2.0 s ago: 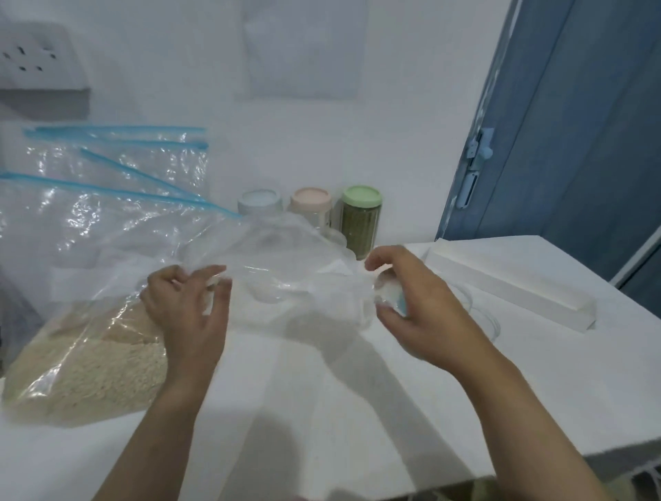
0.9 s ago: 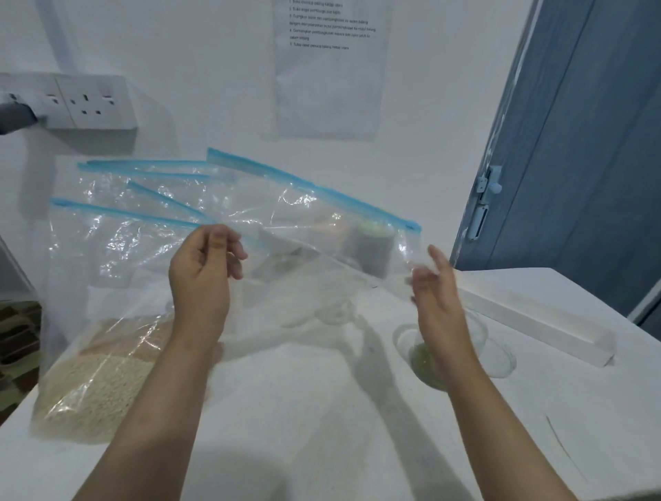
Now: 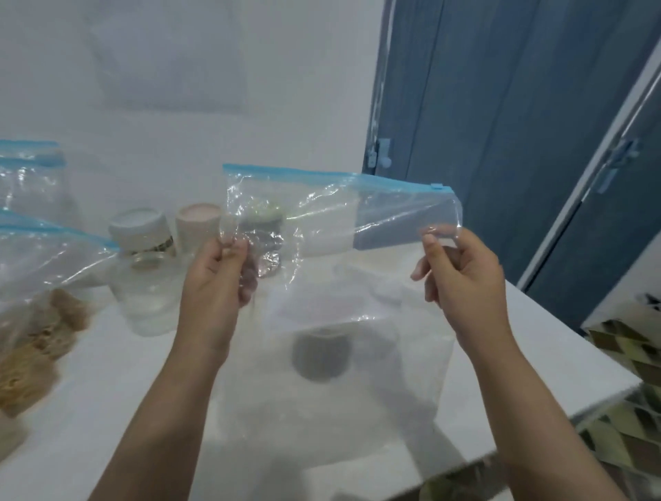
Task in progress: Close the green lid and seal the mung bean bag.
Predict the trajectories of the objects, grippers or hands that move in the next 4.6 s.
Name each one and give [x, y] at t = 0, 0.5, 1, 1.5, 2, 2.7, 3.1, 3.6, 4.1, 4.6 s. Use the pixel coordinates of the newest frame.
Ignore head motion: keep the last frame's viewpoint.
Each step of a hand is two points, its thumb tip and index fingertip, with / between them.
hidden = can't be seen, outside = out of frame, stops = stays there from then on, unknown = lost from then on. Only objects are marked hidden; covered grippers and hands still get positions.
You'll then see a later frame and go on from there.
empty clear zip bag with blue seal: [339, 310] [435, 300] [414, 335] [425, 340] [452, 334] [468, 325] [440, 308] [446, 303] stops
long white tray: [398, 277] [398, 277] [425, 295] [491, 236] [454, 295] [483, 306] [455, 282] stops
left hand: [239, 239]/[247, 245] [390, 254]/[375, 230] [376, 277]/[371, 259] [382, 285]/[370, 271] [437, 301]/[414, 290] [512, 332]/[472, 318] [463, 334]/[437, 315] [441, 349]/[441, 330] [436, 359]/[444, 336] [466, 353]/[449, 334]
right hand: [431, 235]/[422, 235] [493, 228]/[488, 219] [452, 289]/[442, 278] [522, 257]/[518, 240] [496, 307]/[476, 288] [530, 314]/[504, 289] [489, 303]/[479, 278] [527, 331]/[516, 321] [531, 327]/[518, 320] [470, 321]/[460, 299]

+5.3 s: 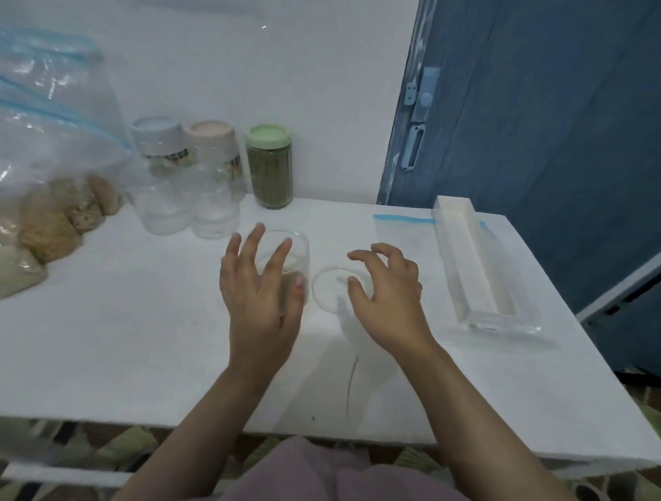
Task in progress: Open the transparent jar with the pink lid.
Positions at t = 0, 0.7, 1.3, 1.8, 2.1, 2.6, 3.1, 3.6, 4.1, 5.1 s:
short clear jar of mung beans: [283, 271] [269, 270] [259, 269] [254, 268] [246, 266] [258, 270] [249, 271] [248, 270] [236, 229] [188, 182]
clear round lid: [339, 290] [327, 281] [281, 245] [282, 249] [281, 252] [285, 254] [281, 254] [284, 254] [270, 213] hidden
left hand: [295, 274]/[284, 239] [247, 265]/[244, 238] [234, 232]/[250, 224] [241, 243]/[256, 228] [245, 245]/[259, 232] [266, 287]/[263, 239] [266, 289]/[263, 240] [263, 285]/[260, 244] [217, 207]/[212, 185] [194, 126]/[192, 114]
right hand: [352, 274]/[349, 252] [341, 265]/[336, 273] [277, 219]/[282, 216] [278, 222]/[279, 218] [297, 218]/[291, 227] [324, 226]/[299, 232] [282, 267]/[287, 233] [276, 278]/[300, 234] [258, 231]/[282, 203] [221, 116]/[229, 112]

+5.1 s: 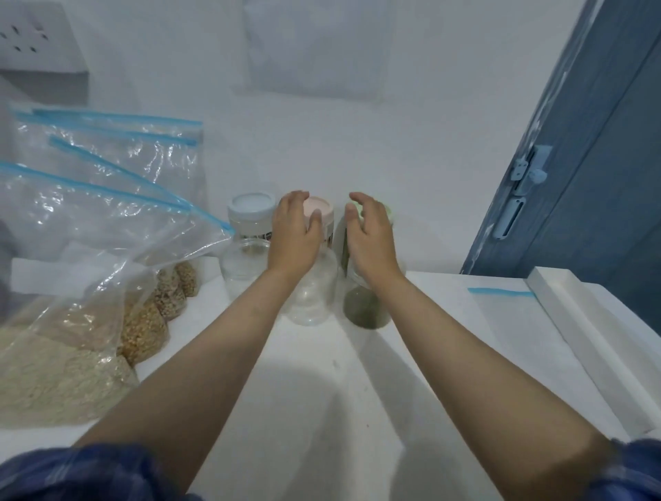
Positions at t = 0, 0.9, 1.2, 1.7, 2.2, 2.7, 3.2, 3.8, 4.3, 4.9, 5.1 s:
transparent labelled jar: [318, 236] [315, 211] [321, 258] [329, 388] [329, 382] [332, 379] [331, 378] [332, 380] [335, 377] [366, 369] [389, 368]
pink round lid: [316, 209] [314, 166] [318, 197] [324, 346] [325, 336] [330, 331] [332, 332] [331, 333] [336, 333] [444, 317] [474, 343]
left hand: [313, 211]/[305, 196] [306, 163]/[288, 148] [297, 182]/[289, 168] [299, 334]/[298, 308] [306, 343]/[312, 308] [326, 346]/[326, 310] [327, 346]/[325, 310] [325, 350]/[331, 309] [321, 352]/[336, 306] [372, 355]/[353, 306] [399, 352]/[376, 305]
right hand: [352, 204]/[351, 196] [337, 164]/[346, 144] [348, 186]/[350, 175] [346, 342]/[348, 321] [354, 325]/[340, 309] [368, 332]/[365, 300] [353, 344]/[379, 293] [355, 342]/[379, 280] [369, 341]/[374, 291] [473, 282]/[455, 298] [483, 306]/[471, 305]

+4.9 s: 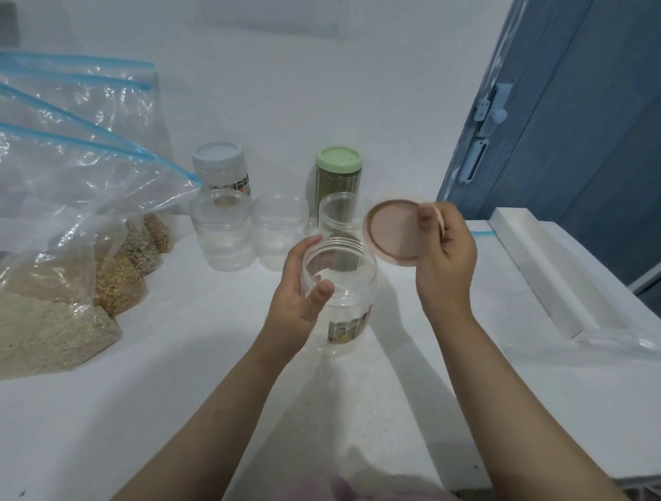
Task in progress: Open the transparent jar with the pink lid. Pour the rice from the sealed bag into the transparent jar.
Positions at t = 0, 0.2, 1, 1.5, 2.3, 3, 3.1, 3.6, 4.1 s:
transparent labelled jar: [338, 297] [359, 295] [391, 291] stops
pink round lid: [401, 232] [434, 265] [437, 328] stops
zip bag of rice: [64, 258] [64, 258] [64, 258] [64, 258] [16, 260] outside outside [134, 249] [235, 264]
left hand: [338, 273]/[322, 238] [363, 268]/[343, 235] [340, 270]/[330, 240] [47, 242]/[28, 219] outside outside outside outside/[8, 198] [120, 222]/[137, 218]
right hand: [428, 201]/[413, 219] [443, 234]/[432, 234] [469, 258]/[452, 252] [201, 213]/[172, 211] [70, 237]/[105, 242] [72, 236]/[62, 234] [79, 235]/[74, 235] [213, 211]/[205, 209] [313, 239]/[311, 239]

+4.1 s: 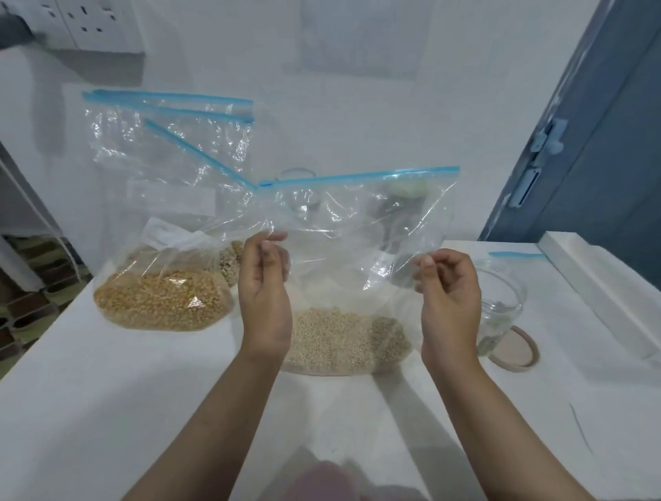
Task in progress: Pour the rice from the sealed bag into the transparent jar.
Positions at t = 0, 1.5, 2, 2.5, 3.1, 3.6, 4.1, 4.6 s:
zip bag of rice: [351, 279] [330, 287] [317, 284] [283, 268] [277, 267] [259, 264] [256, 268] [265, 280]
left hand: [267, 240]/[288, 237] [325, 165]/[322, 158] [234, 153]/[245, 138] [138, 132]/[142, 126] [158, 148]/[145, 143] [158, 161]/[147, 163] [241, 143]/[249, 166] [302, 167]/[289, 180]
right hand: [425, 259]/[427, 259] [350, 162]/[338, 154] [355, 170]/[349, 171] [419, 147]/[410, 146] [394, 140]/[385, 125] [351, 112]/[342, 97] [333, 138]/[346, 115] [301, 162]/[291, 188]

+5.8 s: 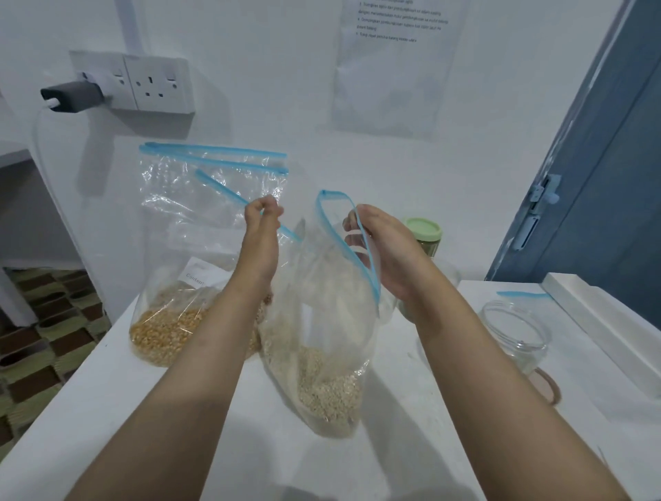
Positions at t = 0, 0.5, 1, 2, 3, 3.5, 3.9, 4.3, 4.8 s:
zip bag of rice: [322, 320] [320, 320] [318, 319] [341, 284] [341, 308] [339, 308] [351, 291] [345, 302] [342, 308]
left hand: [272, 197]/[279, 198] [317, 217]/[323, 218] [301, 210]/[301, 205] [269, 168]/[270, 168] [330, 232]/[331, 211] [254, 282]/[266, 289] [264, 233]/[276, 247] [261, 257]/[270, 257] [207, 284]/[209, 281]
right hand: [352, 213]/[350, 226] [356, 221]/[350, 239] [379, 344]/[392, 269] [466, 219]/[469, 217] [388, 206]/[387, 220] [392, 197]/[386, 209] [448, 190]/[440, 202] [426, 204]/[420, 217] [414, 207]/[406, 218]

